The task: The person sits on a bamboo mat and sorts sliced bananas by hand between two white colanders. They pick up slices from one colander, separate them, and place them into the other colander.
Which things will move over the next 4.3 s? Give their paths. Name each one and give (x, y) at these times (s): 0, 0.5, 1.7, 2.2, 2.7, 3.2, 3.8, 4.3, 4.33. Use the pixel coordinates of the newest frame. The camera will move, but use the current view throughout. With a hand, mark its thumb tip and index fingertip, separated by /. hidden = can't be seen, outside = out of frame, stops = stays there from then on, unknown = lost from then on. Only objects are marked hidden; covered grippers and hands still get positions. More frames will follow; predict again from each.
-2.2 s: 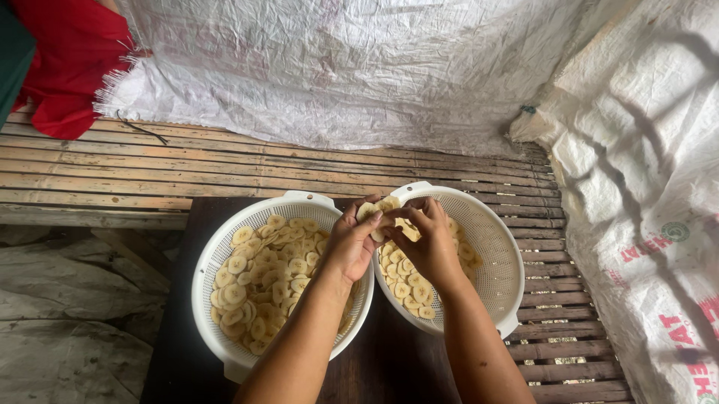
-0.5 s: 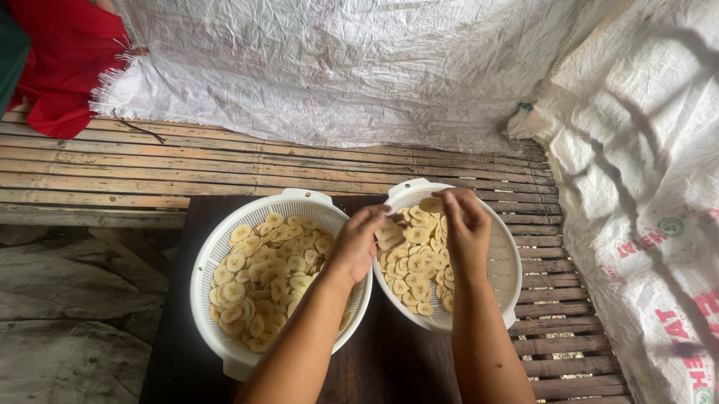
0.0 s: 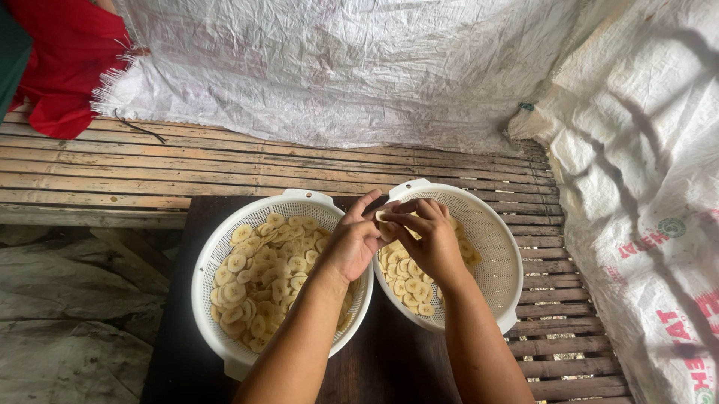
handful of banana slices: (385, 223) (396, 227) (420, 212) hidden hidden hidden hidden hidden hidden
handful of banana slices: hidden hidden hidden hidden (292, 229) (322, 207) (393, 223) (369, 209) (369, 210)
left hand: (377, 227)/(380, 193) (390, 223)/(379, 187) (364, 209)/(363, 205) (315, 247)/(295, 223) (296, 231)/(289, 221) (312, 197)/(319, 189) (384, 219)/(396, 209) (359, 205)/(369, 194) (359, 205)/(369, 194)
right hand: (392, 230)/(387, 215) (403, 216)/(403, 207) (424, 204)/(419, 195) (441, 201)/(436, 197) (436, 199)/(431, 195) (410, 210)/(406, 204) (412, 204)/(413, 188) (403, 224)/(401, 211) (405, 223)/(404, 211)

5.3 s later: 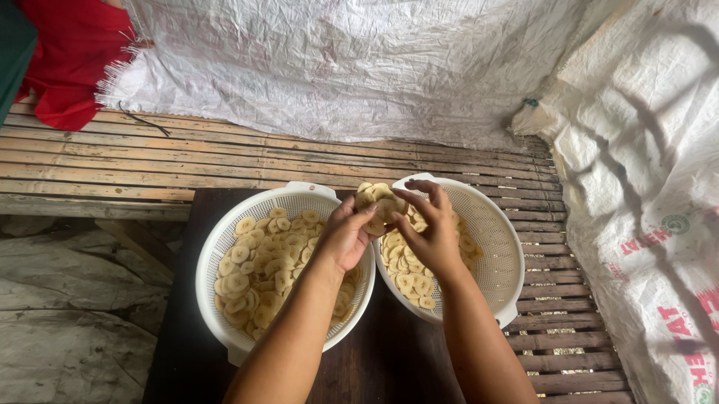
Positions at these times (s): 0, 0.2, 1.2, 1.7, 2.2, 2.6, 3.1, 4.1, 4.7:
left hand: (371, 204)/(377, 196) (373, 203)/(380, 195) (360, 196)/(369, 183) (365, 198)/(371, 187) (382, 207)/(380, 193) (383, 204)/(382, 194) (382, 206)/(382, 197) (380, 206)/(381, 199) (390, 216)/(393, 202)
right hand: (398, 216)/(398, 195) (399, 212)/(399, 205) (399, 216)/(402, 208) (397, 219)/(401, 212) (411, 203)/(410, 193) (397, 216)/(402, 197) (440, 197)/(442, 191) (454, 194)/(454, 187) (410, 210)/(413, 203)

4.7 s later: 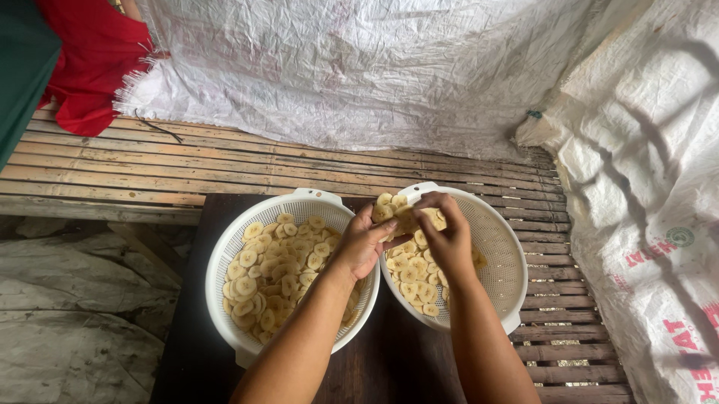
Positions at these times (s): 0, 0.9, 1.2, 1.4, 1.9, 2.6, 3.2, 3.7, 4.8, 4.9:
left hand: (395, 220)/(398, 207) (400, 223)/(401, 208) (399, 227)/(401, 212) (400, 225)/(401, 210) (401, 227)/(403, 210) (391, 217)/(395, 206) (391, 217)/(396, 206) (387, 213)/(392, 202) stops
right hand: (415, 215)/(417, 208) (432, 206)/(434, 199) (396, 224)/(404, 214) (412, 213)/(418, 205) (430, 202)/(428, 198) (443, 200)/(439, 199) (418, 212)/(418, 215) (414, 216)/(415, 217) (435, 203)/(432, 206) (424, 210)/(428, 204)

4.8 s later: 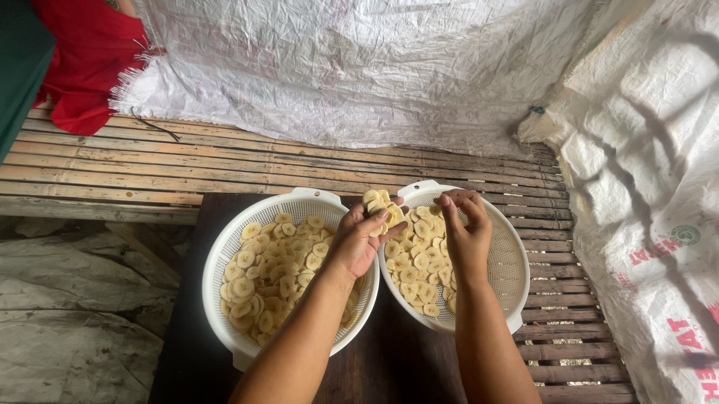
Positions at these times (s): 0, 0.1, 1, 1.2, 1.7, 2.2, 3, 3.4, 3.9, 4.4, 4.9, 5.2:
left hand: (384, 211)/(391, 199) (382, 209)/(391, 199) (369, 203)/(392, 199) (369, 205)/(389, 204) (366, 200)/(388, 197) (370, 207)/(381, 189) (377, 209)/(384, 194) (371, 208)/(382, 190) (377, 210)/(388, 195) (373, 209)/(386, 193) (366, 202)/(387, 196) (374, 204)/(393, 204)
right hand: (436, 202)/(433, 205) (424, 209)/(428, 203) (414, 215)/(420, 198) (378, 247)/(377, 226) (422, 206)/(421, 195) (407, 220)/(410, 212) (401, 217)/(402, 205) (393, 231)/(385, 215) (402, 218)/(404, 202) (403, 227)/(402, 211) (427, 211)/(428, 203) (389, 223)/(387, 208)

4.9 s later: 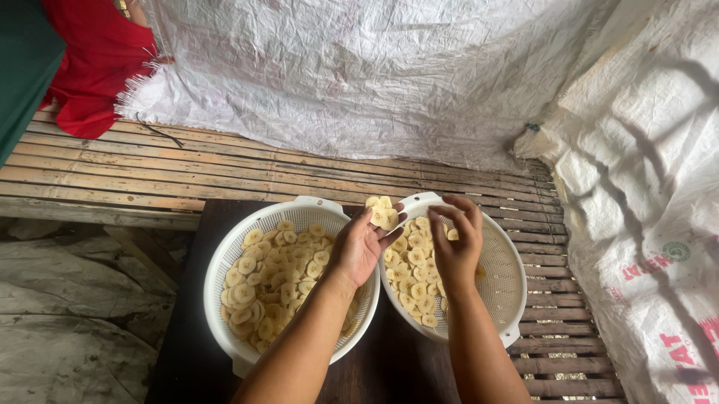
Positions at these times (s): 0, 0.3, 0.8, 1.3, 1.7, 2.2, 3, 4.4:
handful of banana slices: (382, 212) (389, 214) (399, 229) (398, 223) (399, 226) (394, 223) hidden hidden
handful of banana slices: hidden hidden hidden hidden hidden hidden (286, 261) (299, 226)
left hand: (370, 207)/(390, 201) (377, 209)/(395, 209) (393, 218)/(404, 221) (392, 218)/(403, 220) (397, 223)/(404, 216) (395, 224)/(392, 207) (277, 278)/(288, 254) (298, 224)/(302, 214)
right hand: (429, 217)/(430, 209) (392, 228)/(390, 214) (408, 219)/(408, 206) (430, 208)/(431, 201) (432, 208)/(430, 203) (419, 215)/(417, 204) (447, 203)/(454, 187) (427, 206)/(424, 195)

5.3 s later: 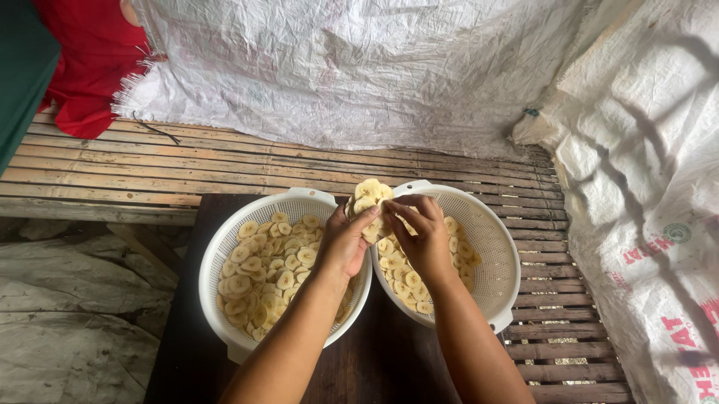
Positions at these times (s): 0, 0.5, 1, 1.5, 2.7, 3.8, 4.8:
handful of banana slices: (372, 206) (368, 207) (372, 209) (372, 210) (382, 224) (374, 219) (380, 224)
left hand: (373, 210)/(370, 200) (371, 214)/(367, 199) (373, 215)/(369, 200) (373, 215)/(372, 198) (385, 226)/(388, 206) (361, 201)/(383, 202) (369, 208)/(389, 207)
right hand: (388, 220)/(388, 202) (387, 220)/(384, 204) (412, 204)/(409, 191) (415, 205)/(416, 190) (400, 211)/(403, 202) (382, 231)/(380, 211) (383, 228)/(385, 212)

